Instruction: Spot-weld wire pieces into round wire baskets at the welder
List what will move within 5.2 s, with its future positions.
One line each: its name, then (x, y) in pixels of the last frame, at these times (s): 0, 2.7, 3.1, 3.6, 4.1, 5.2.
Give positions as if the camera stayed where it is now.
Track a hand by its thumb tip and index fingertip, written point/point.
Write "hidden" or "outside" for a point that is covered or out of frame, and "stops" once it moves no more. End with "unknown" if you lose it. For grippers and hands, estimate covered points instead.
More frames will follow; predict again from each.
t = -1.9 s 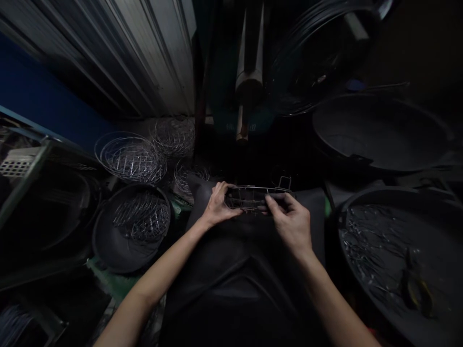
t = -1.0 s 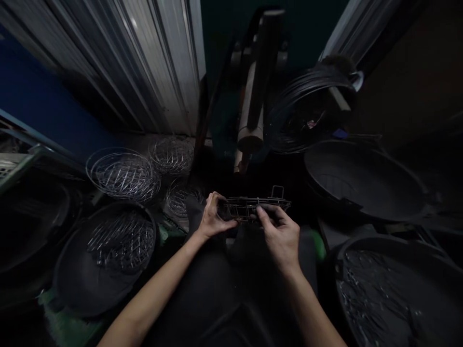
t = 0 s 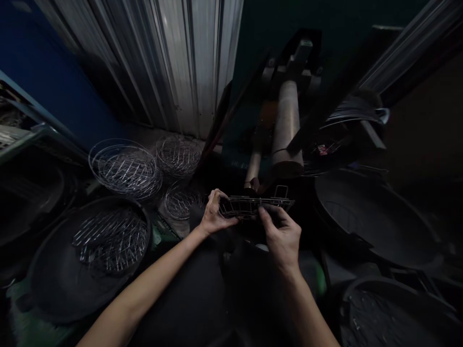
left hand: (237, 217)/(227, 201) (244, 269)/(255, 234) (249, 261)/(261, 232) (244, 241)/(252, 213) (239, 220)/(249, 198) (239, 213)/(244, 190)
right hand: (261, 209)/(259, 210) (325, 338)/(318, 334) (278, 262)/(273, 259) (262, 235)/(260, 236) (259, 215)/(258, 218) (296, 245)/(298, 232)

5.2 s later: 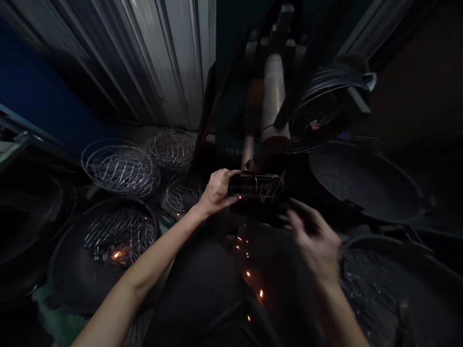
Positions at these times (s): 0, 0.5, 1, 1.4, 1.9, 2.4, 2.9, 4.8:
left hand: (237, 194)/(239, 172) (249, 254)/(256, 213) (241, 233)/(247, 207) (245, 237)/(252, 211) (242, 210)/(245, 190) (238, 197)/(242, 179) (236, 189)/(242, 169) (242, 236)/(240, 207)

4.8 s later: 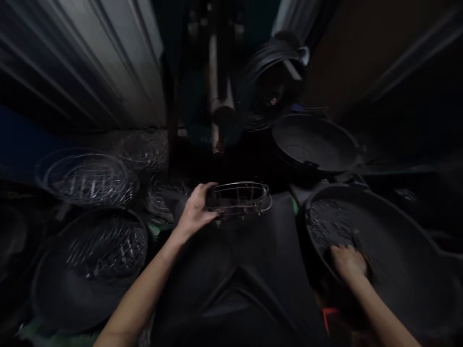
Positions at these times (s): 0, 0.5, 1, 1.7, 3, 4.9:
left hand: (226, 207)/(219, 183) (232, 208)/(226, 184) (230, 204)/(223, 180) (224, 193)/(218, 176) (217, 172)/(210, 155) (234, 206)/(234, 181)

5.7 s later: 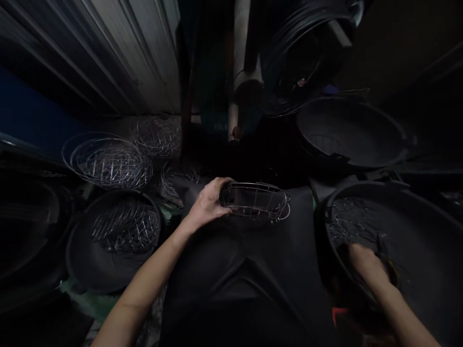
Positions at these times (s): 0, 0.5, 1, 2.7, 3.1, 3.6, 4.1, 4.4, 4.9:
left hand: (235, 205)/(235, 182) (237, 182)/(241, 161) (233, 173)/(232, 154) (230, 208)/(227, 174) (235, 193)/(235, 172) (229, 176)/(228, 155) (228, 166)/(228, 147) (228, 162)/(228, 143) (226, 161)/(226, 141)
right hand: (350, 248)/(353, 256) (263, 173)/(263, 179) (245, 158)/(246, 164) (337, 245)/(343, 251) (326, 208)/(327, 210) (243, 160)/(245, 166) (242, 152)/(243, 156) (241, 148)/(243, 152) (261, 158)/(264, 153)

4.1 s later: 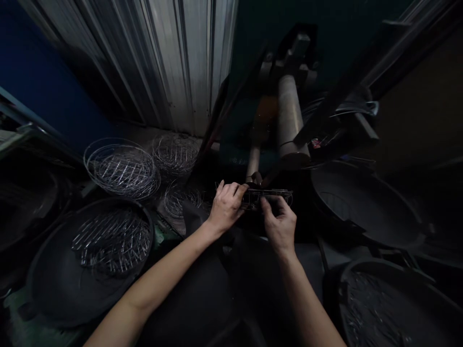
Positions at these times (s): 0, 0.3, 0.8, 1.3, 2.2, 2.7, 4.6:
left hand: (242, 205)/(247, 188) (243, 201)/(247, 183) (241, 200)/(246, 181) (254, 275)/(269, 226) (240, 218)/(248, 198) (240, 209)/(246, 190) (237, 257)/(235, 211)
right hand: (263, 199)/(262, 202) (263, 194)/(262, 198) (283, 212)/(284, 204) (342, 327)/(348, 336) (264, 208)/(264, 211) (262, 197)/(264, 200) unknown

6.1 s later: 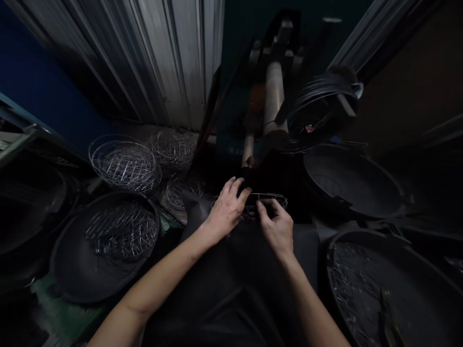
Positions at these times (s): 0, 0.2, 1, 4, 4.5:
left hand: (235, 208)/(251, 191) (234, 198)/(249, 183) (235, 179)/(248, 165) (196, 223)/(175, 216) (186, 233)/(169, 223)
right hand: (258, 201)/(257, 205) (256, 192)/(255, 195) (254, 176)/(254, 179) unknown

